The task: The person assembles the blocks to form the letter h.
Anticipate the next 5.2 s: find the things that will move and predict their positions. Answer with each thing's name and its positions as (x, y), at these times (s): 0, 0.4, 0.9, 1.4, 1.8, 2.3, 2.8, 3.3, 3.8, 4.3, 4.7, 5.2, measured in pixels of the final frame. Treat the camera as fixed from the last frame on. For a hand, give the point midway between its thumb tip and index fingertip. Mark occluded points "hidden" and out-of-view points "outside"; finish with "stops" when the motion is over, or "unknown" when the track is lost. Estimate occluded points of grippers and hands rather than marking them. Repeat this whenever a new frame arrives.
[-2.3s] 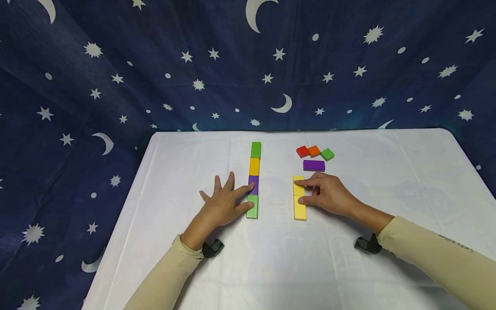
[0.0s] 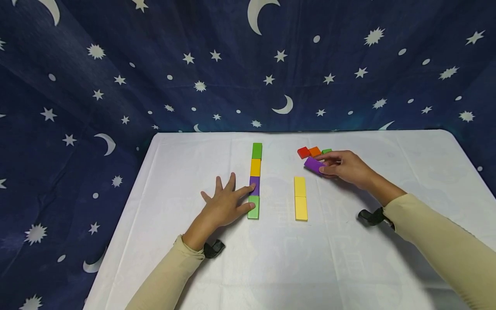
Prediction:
purple rectangular block: (315, 167) (312, 163) (299, 156) (279, 158) (274, 162) stops
right hand: (319, 164) (314, 159) (300, 151) (280, 154) (275, 157) (274, 158) (276, 160) (275, 159) (275, 159) (275, 159) (275, 156) (292, 140)

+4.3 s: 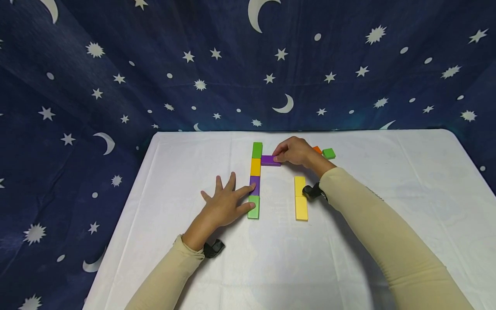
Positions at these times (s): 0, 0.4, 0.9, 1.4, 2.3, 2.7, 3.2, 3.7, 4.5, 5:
red square block: (304, 151) (304, 151) (304, 151) (304, 152) (298, 155) (291, 160) (288, 161) stops
right hand: (275, 158) (275, 156) (292, 139) (307, 148) (301, 152) (294, 157) (291, 158) stops

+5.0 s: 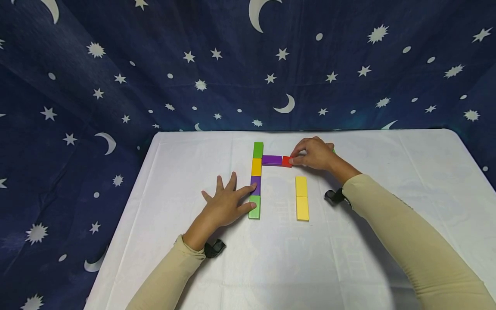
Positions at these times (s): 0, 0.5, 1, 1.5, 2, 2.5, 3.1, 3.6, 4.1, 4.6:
orange square block: hidden hidden (317, 153) (316, 153) (317, 155) (309, 159) (300, 164) stops
right hand: (294, 161) (300, 150) (318, 143) (319, 151) (318, 154) (311, 156) (303, 161) (306, 163) stops

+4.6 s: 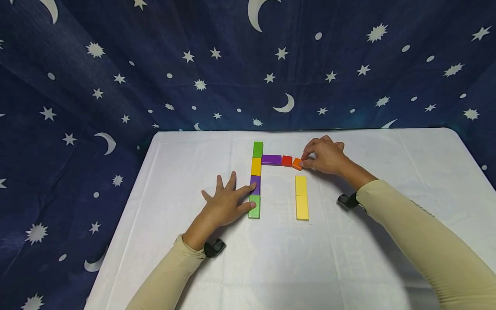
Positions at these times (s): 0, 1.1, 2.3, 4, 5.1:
green square block: hidden hidden (328, 154) (302, 169) (301, 174)
right hand: (306, 164) (306, 160) (331, 151) (307, 168) (306, 174)

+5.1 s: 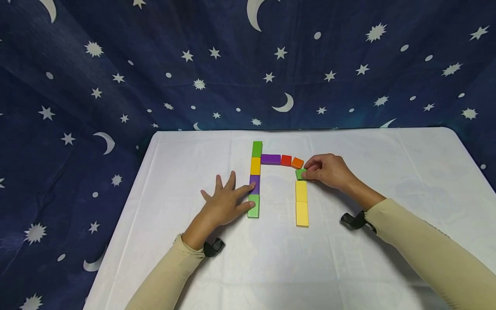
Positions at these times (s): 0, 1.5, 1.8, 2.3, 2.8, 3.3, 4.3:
right hand: (306, 173) (306, 173) (307, 173) (304, 184) (303, 201) (305, 199) (306, 198)

